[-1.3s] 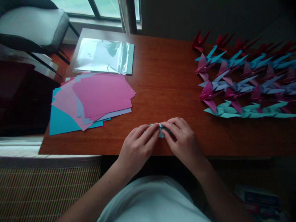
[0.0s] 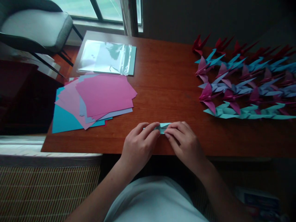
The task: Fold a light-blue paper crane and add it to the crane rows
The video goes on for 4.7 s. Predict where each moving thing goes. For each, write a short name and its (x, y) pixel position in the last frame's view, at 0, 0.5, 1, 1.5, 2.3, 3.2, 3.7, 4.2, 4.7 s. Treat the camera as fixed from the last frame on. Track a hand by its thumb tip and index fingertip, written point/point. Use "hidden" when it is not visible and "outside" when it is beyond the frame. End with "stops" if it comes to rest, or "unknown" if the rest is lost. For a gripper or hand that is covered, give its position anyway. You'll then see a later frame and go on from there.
light-blue folded origami paper: (163, 128) (163, 128) (163, 127) (163, 127) (163, 127) (164, 128) (163, 128) (168, 123) (162, 126)
left hand: (158, 136)/(160, 133) (160, 133)/(161, 133) (160, 133)/(162, 132) (160, 133)/(161, 131) (160, 133)/(162, 131) (154, 133)/(162, 127) (150, 135)/(160, 128) (158, 133)/(157, 128) (167, 130)/(167, 130)
right hand: (168, 134)/(164, 136) (167, 131)/(165, 133) (167, 131)/(165, 133) (167, 131)/(165, 132) (167, 130)/(165, 133) (175, 132)/(166, 131) (166, 134)/(164, 121) (167, 131)/(172, 121) (170, 134)/(172, 121)

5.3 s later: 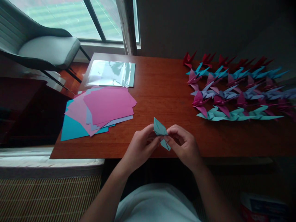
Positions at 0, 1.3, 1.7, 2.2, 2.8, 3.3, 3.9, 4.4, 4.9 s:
light-blue folded origami paper: (162, 133) (162, 133) (160, 127) (159, 127) (157, 126) (156, 129) (158, 129) (156, 130) (154, 128)
left hand: (164, 138)/(165, 136) (162, 138)/(162, 143) (161, 133)/(162, 136) (159, 134)/(161, 134) (156, 136)/(162, 134) (158, 139)/(163, 138) (160, 139)/(164, 141) (160, 138)/(161, 141) (156, 138)/(158, 143)
right hand: (165, 137)/(165, 138) (164, 136)/(163, 139) (167, 132)/(165, 129) (165, 131)/(164, 131) (160, 134)/(158, 130) (159, 138)/(158, 134) (161, 140)/(161, 137) (165, 136)/(159, 135) (162, 138)/(155, 131)

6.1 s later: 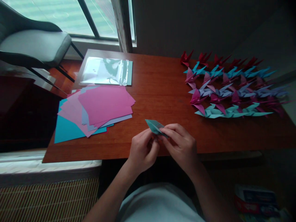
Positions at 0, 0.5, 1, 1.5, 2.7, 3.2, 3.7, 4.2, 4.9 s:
light-blue folded origami paper: (157, 128) (157, 129) (156, 131) (157, 132) (159, 132) (160, 132) (160, 132) (160, 135) (162, 137)
left hand: (157, 140)/(161, 141) (159, 139)/(160, 143) (158, 135)/(159, 129) (156, 139)/(157, 135) (157, 138)/(153, 133) (157, 139)/(156, 137) (158, 139)/(154, 135) (158, 140)/(157, 138) (161, 141)/(160, 143)
right hand: (162, 135)/(159, 132) (165, 133)/(161, 132) (167, 135)/(159, 132) (165, 137)/(160, 135) (162, 138)/(160, 139) (162, 139)/(160, 140) (162, 139)/(160, 139) (162, 139)/(159, 140) (162, 139)/(161, 140)

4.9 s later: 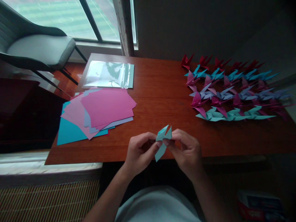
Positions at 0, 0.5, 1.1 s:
light-blue folded origami paper: (163, 140) (167, 137) (176, 130)
right hand: (163, 143)/(163, 144) (168, 138)/(169, 141) (177, 133)/(177, 136)

